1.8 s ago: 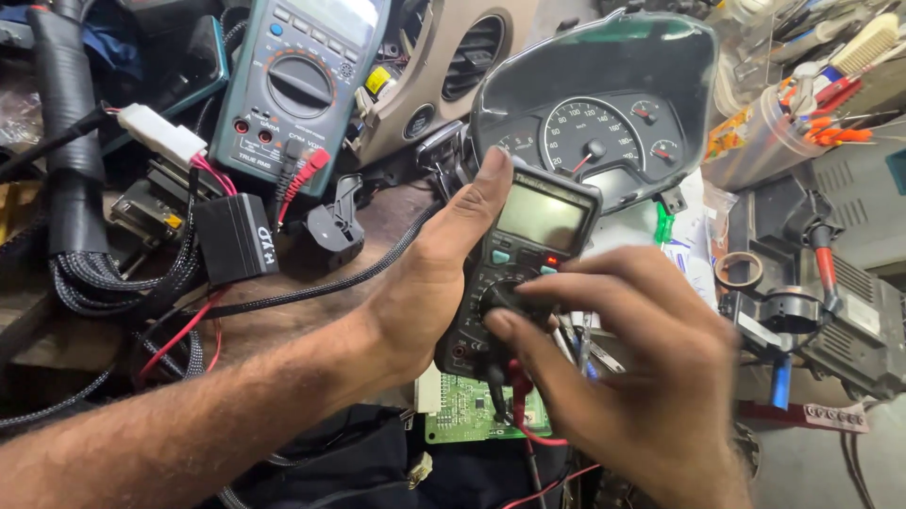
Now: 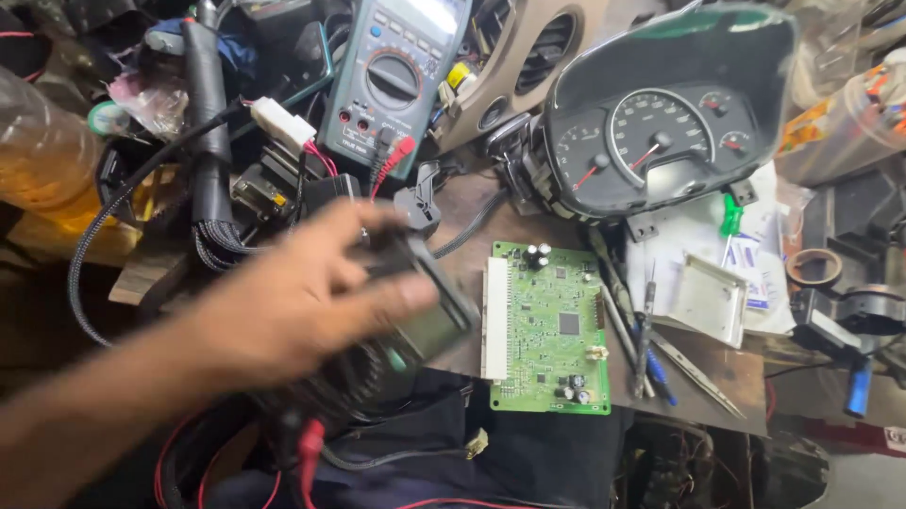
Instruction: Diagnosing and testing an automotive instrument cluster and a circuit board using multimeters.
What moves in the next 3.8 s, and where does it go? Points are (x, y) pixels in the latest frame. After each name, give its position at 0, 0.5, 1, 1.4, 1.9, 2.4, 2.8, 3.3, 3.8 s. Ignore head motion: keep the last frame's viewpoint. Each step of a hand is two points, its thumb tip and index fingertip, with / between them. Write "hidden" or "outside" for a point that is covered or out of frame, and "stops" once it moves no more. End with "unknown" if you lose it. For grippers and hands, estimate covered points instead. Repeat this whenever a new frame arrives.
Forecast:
small black multimeter: (375, 339) (431, 271) (423, 291) (441, 265) (441, 265) (441, 265) (439, 261) (437, 257) (450, 276)
green circuit board: (546, 328) (546, 328) (546, 328) (561, 277) (548, 316) (542, 338) (546, 328) stops
grey test probe with red lead: hidden hidden hidden (750, 360) (678, 312) (704, 313) (694, 301) (726, 318) (676, 345)
grey test probe with black lead: hidden hidden hidden (697, 404) (631, 348) (649, 343) (644, 341) (681, 346) (644, 348)
left hand: (406, 283)/(386, 219) (472, 289)/(431, 193) (425, 344)/(416, 237) (512, 364)/(508, 282) (481, 371)/(494, 290) (471, 360)/(496, 326) (513, 308)/(533, 288) (510, 312)/(538, 290) (628, 419)/(637, 388)

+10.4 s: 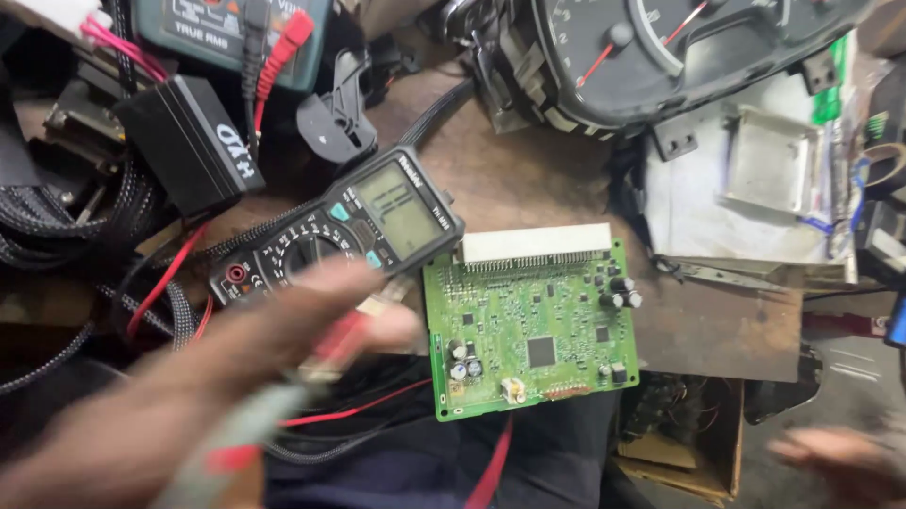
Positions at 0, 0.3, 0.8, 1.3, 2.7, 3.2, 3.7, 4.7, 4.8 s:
green circuit board: (529, 321) (529, 321) (524, 303) (546, 267) (563, 267) (556, 262) (555, 262) (546, 282) (546, 282)
grey test probe with red lead: (262, 420) (365, 402) (404, 351) (439, 398) (467, 367) (465, 359) (470, 355) hidden hidden
grey test probe with black lead: hidden (645, 405) (641, 353) (617, 342) (636, 376) (607, 372) (595, 377) (566, 388) (567, 387)
left hand: (264, 421)/(245, 337) (425, 391)/(390, 326) (465, 319)/(450, 248) (442, 396)/(437, 342) (528, 345)/(522, 300) (529, 339)/(521, 298) (530, 341)/(525, 295) (524, 347)/(515, 315) (526, 344)/(512, 314)

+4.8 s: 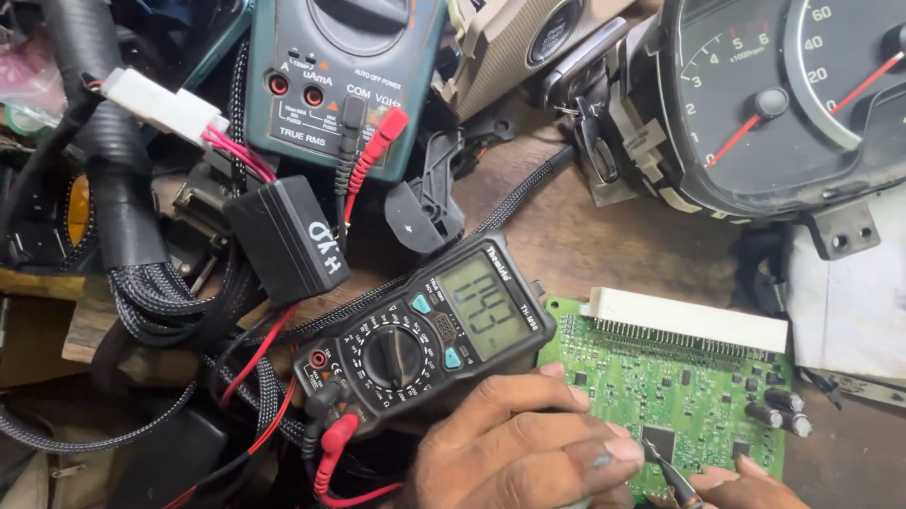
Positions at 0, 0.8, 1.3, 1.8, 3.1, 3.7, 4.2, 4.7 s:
green circuit board: (665, 396) (672, 381) (677, 391) (685, 399) (678, 394) (675, 396) stops
grey test probe with black lead: (685, 491) (691, 485) (690, 498) outside outside (703, 502) (703, 501) outside
left hand: (635, 484)/(618, 451) (645, 479)/(651, 448) (647, 499)/(652, 456) (652, 500)/(638, 445) (639, 487)/(633, 444) (635, 484)/(630, 454) (632, 493)/(623, 454) (633, 493)/(626, 457)
right hand: (721, 494)/(695, 502) outside/(731, 479) outside/(712, 496) outside outside/(727, 505) outside/(720, 492) outside/(715, 495) outside/(709, 508)

